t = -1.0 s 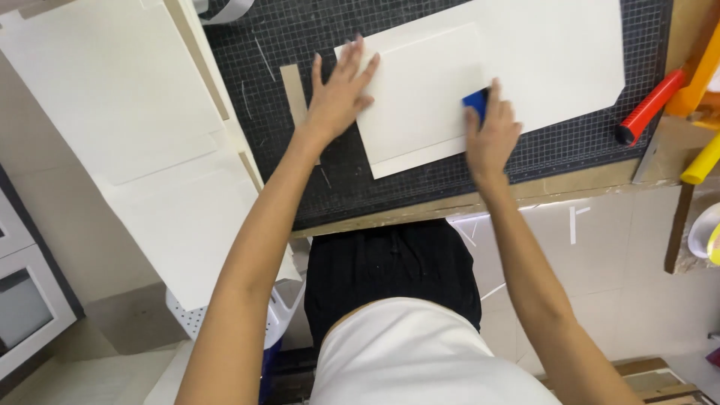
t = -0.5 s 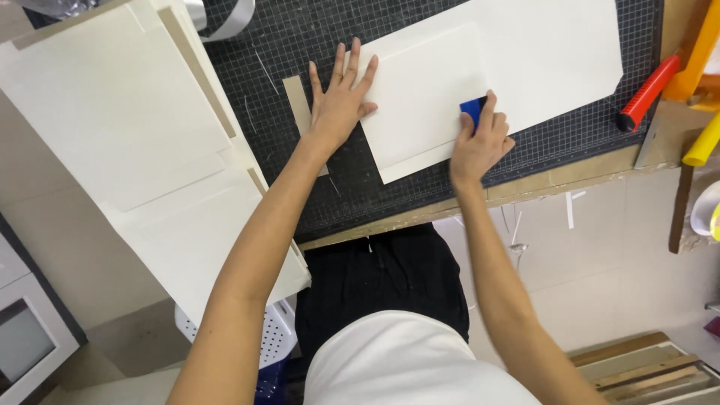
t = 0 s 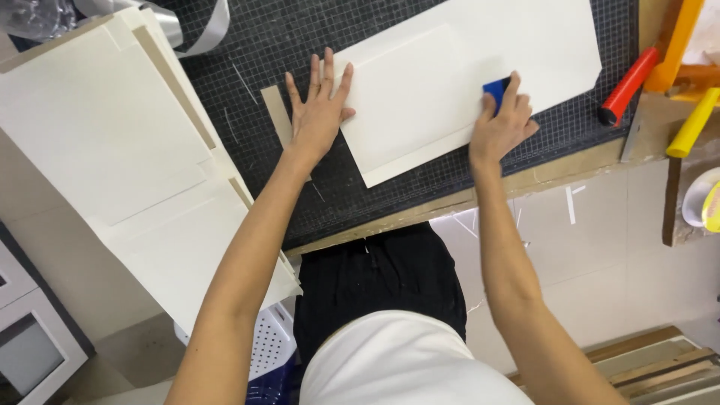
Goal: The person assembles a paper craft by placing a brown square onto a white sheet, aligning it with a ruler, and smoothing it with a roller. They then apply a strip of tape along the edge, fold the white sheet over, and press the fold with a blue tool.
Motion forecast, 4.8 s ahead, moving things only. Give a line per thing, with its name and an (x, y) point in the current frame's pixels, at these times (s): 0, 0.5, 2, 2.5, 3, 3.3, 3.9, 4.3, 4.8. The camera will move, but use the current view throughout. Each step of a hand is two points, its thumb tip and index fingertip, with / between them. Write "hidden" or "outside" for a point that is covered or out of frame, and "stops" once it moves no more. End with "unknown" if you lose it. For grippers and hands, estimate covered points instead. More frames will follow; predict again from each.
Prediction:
blue scraper tool: (496, 92) (417, 14) (299, 66) (286, 75) (346, 116) (341, 124) (322, 81) (310, 64) (315, 75)
left hand: (351, 110)/(349, 64) (438, 195)/(433, 154) (426, 191)/(415, 160) (420, 186)/(413, 161) (340, 130)/(339, 122) (358, 115)/(332, 120) (330, 84)/(299, 67) (319, 63)/(290, 54) (323, 77)/(293, 62)
right hand: (486, 93)/(510, 73) (421, 20)/outside (303, 72)/(294, 58) (291, 84)/(276, 64) (362, 128)/(349, 116) (373, 142)/(368, 101) (383, 101)/(367, 80) stops

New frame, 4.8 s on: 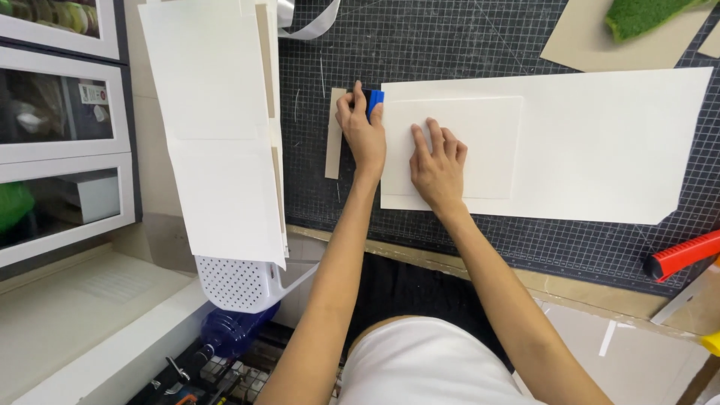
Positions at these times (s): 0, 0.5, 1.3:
blue scraper tool: (372, 102) (370, 165) (346, 204)
long white sheet with clipped corner: (531, 146) (531, 146) (505, 204)
left hand: (379, 106)/(358, 84) (377, 167)/(357, 145) (356, 205)/(343, 178)
right hand: (420, 150)/(414, 128) (416, 149)/(411, 127) (460, 274)/(475, 224)

